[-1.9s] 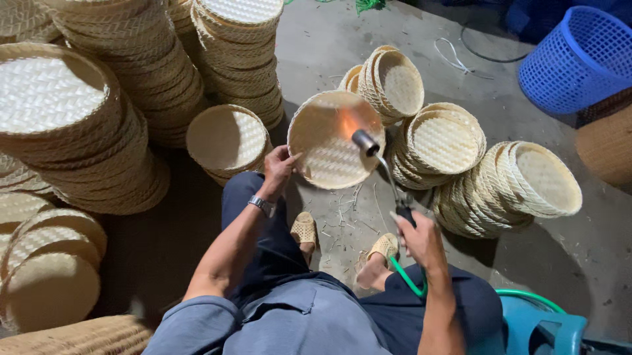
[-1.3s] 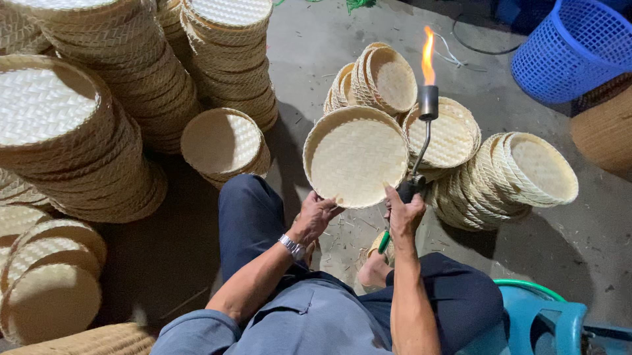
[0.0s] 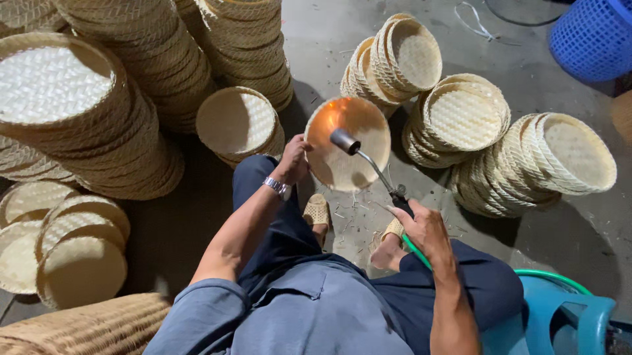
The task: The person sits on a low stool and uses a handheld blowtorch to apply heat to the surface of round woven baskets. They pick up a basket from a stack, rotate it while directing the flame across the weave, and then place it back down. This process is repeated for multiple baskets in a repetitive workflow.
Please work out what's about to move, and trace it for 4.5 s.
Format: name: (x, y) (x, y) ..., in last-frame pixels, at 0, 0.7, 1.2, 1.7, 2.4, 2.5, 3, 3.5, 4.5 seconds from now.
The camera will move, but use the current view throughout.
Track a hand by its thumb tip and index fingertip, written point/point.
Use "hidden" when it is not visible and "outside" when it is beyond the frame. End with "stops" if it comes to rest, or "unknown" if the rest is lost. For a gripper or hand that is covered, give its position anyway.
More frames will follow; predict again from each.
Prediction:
handheld gas blowtorch: (379, 175) (386, 168) (391, 161) (405, 153) (417, 139) (417, 139) (416, 147) (401, 167) (449, 161)
round woven basket: (348, 144) (312, 92) (317, 99) (318, 104) (328, 117) (329, 119) (345, 132) (350, 138) (320, 170)
left hand: (313, 144)/(314, 135) (281, 117)/(281, 109) (284, 120)/(283, 111) (282, 122)/(282, 115) (291, 125)/(292, 118) (291, 126)/(293, 118) (310, 126)/(314, 123) (316, 129)/(312, 113) (337, 178)/(335, 176)
right hand: (395, 208)/(406, 211) (395, 206)/(407, 210) (400, 196)/(415, 200) (415, 186)/(426, 193) (424, 178)/(431, 192) (425, 178)/(430, 191) (417, 182)/(426, 193) (404, 196)/(415, 202) (445, 208)/(444, 218)

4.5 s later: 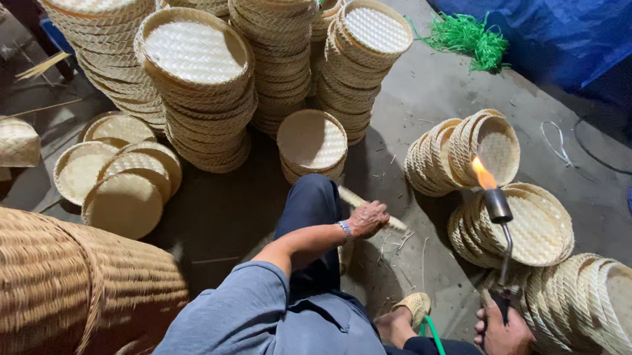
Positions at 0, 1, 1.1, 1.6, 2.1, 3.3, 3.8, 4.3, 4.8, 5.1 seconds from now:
handheld gas blowtorch: (508, 254) (460, 215) (477, 214) (487, 217) (471, 215) (493, 221) (457, 242) (505, 232) (462, 216) (459, 233)
round woven basket: (371, 209) (412, 174) (411, 169) (408, 160) (418, 158) (409, 149) (406, 131) (413, 150) (423, 157) (418, 149)
left hand: (385, 222)/(384, 220) (377, 153)/(380, 159) (375, 150)/(377, 158) (369, 135)/(367, 147) (365, 145)/(375, 147) (356, 141)/(369, 138) (351, 134)/(365, 128) (363, 134)/(370, 137) (387, 144)/(396, 143) (381, 135)/(392, 132)
right hand: (487, 298)/(482, 308) (457, 263)/(458, 268) (468, 261)/(469, 271) (486, 266)/(482, 277) (471, 263)/(468, 262) (486, 265)/(486, 277) (456, 287)/(455, 299) (501, 273)/(497, 289) (472, 264)/(473, 276) (473, 283)/(470, 286)

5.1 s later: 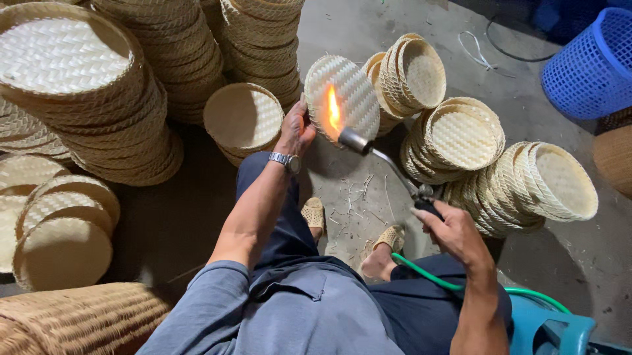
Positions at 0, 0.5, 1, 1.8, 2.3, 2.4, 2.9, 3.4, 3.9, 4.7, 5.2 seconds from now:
handheld gas blowtorch: (397, 172) (398, 153) (449, 162) (456, 156) (510, 135) (535, 140) (562, 152) (545, 141) (549, 138) (497, 152) (422, 146)
round woven basket: (342, 102) (353, 119) (278, 86) (241, 116) (235, 117) (235, 115) (240, 123) stops
round woven basket: (465, 135) (465, 135) (465, 135) (465, 135) (465, 135) (465, 135) (465, 135) (465, 135) (454, 147) (346, 157) (300, 73)
left hand: (304, 97)/(314, 91) (322, 110)/(328, 108) (290, 115)/(290, 112) (256, 151)/(259, 148) (257, 143)/(258, 136) (264, 132)/(263, 123) (389, 153)/(388, 148) (432, 150)/(419, 156) (428, 167)/(427, 167) (325, 197)/(323, 186) (299, 123)/(291, 119)
right hand: (419, 213)/(418, 216) (417, 197)/(416, 196) (448, 206)/(446, 217) (454, 202)/(452, 208) (486, 179)/(481, 185) (500, 176)/(497, 183) (517, 184)/(516, 190) (513, 178)/(511, 180) (518, 172)/(516, 178) (477, 192)/(473, 198) (424, 198)/(425, 207)

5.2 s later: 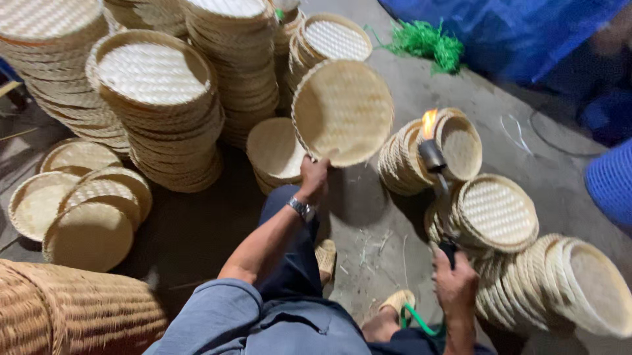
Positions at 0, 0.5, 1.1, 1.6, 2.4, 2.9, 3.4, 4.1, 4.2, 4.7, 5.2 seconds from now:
handheld gas blowtorch: (444, 200) (417, 199) (428, 197) (438, 195) (435, 178) (449, 199) (454, 194) (497, 207) (505, 212) (485, 209) (440, 224)
round woven basket: (342, 112) (338, 105) (354, 119) (361, 127) (370, 155) (365, 152) (370, 152) (414, 194) (416, 210) (402, 243) (393, 208)
left hand: (332, 155)/(325, 150) (322, 153)/(317, 147) (321, 161)/(319, 153) (322, 163)/(323, 154) (329, 171)/(329, 164) (323, 165)/(324, 160) (332, 179)/(332, 174) (372, 234)/(371, 232) (359, 221)/(357, 210) (379, 199)/(384, 192) (355, 191)/(356, 190)
right hand: (438, 252)/(438, 260) (414, 243)/(423, 247) (424, 235)/(432, 240) (431, 236)/(435, 245) (431, 221)/(436, 231) (444, 236)/(443, 245) (435, 234)/(433, 245) (440, 238)/(448, 246) (452, 246)/(462, 252) (454, 259)/(464, 257) (436, 268)/(435, 269)

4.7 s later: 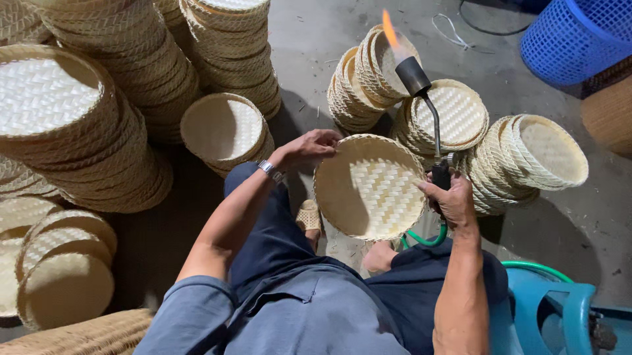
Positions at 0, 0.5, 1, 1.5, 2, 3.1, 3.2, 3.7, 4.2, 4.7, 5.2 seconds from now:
handheld gas blowtorch: (436, 128) (400, 157) (368, 173) (368, 164) (379, 169) (401, 138) (400, 142) (383, 174) (382, 128) (414, 154) (432, 172)
round woven basket: (370, 187) (355, 158) (326, 110) (319, 106) (308, 97) (312, 108) (313, 111) (310, 103) (329, 118) (324, 159) (339, 183)
left hand: (338, 153)/(342, 145) (316, 154)/(316, 152) (291, 133)/(289, 128) (286, 133)/(284, 127) (278, 130)/(275, 125) (274, 127)/(273, 121) (275, 128)/(274, 122) (275, 124)/(273, 118) (290, 134)/(291, 127) (314, 159)/(315, 143) (331, 182)/(330, 180)
right hand: (421, 185)/(430, 180) (409, 199)/(408, 200) (382, 208)/(395, 209) (378, 196)/(388, 198) (389, 206)/(398, 206) (408, 178)/(411, 189) (406, 177)/(412, 191) (393, 204)/(400, 215) (389, 167)/(391, 177) (414, 196)/(415, 208) (431, 212)/(427, 220)

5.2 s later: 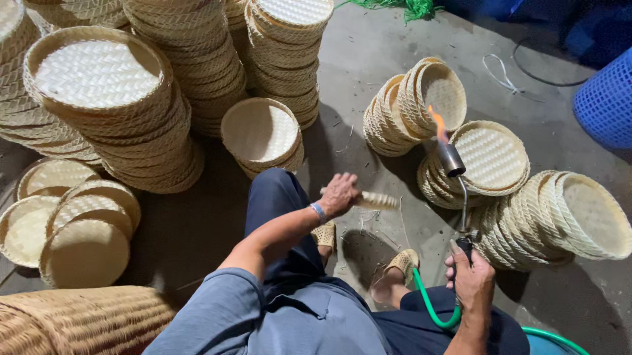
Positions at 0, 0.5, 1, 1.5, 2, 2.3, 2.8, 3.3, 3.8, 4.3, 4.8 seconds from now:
handheld gas blowtorch: (464, 207) (404, 194) (411, 185) (401, 184) (432, 173) (403, 195) (432, 190) (431, 194) (400, 197) (436, 167) (457, 185)
round woven basket: (363, 199) (358, 159) (364, 152) (363, 135) (364, 131) (354, 118) (348, 108) (353, 109) (364, 120) (356, 115) (258, 109)
left hand: (356, 197)/(355, 194) (341, 142)/(344, 151) (327, 139)/(335, 142) (322, 136)/(329, 138) (315, 131)/(323, 133) (306, 124)/(317, 116) (297, 115)/(312, 107) (303, 115)/(317, 108) (326, 119)/(335, 116) (339, 124)/(342, 120) (276, 140)/(276, 141)
right hand: (456, 248)/(450, 255) (413, 234)/(412, 242) (414, 226)/(412, 234) (405, 231)/(406, 239) (432, 214)/(434, 226) (415, 240)/(414, 244) (435, 232)/(435, 246) (435, 231)/(430, 239) (419, 236)/(423, 241) (435, 211)/(434, 221) (453, 231)/(450, 240)

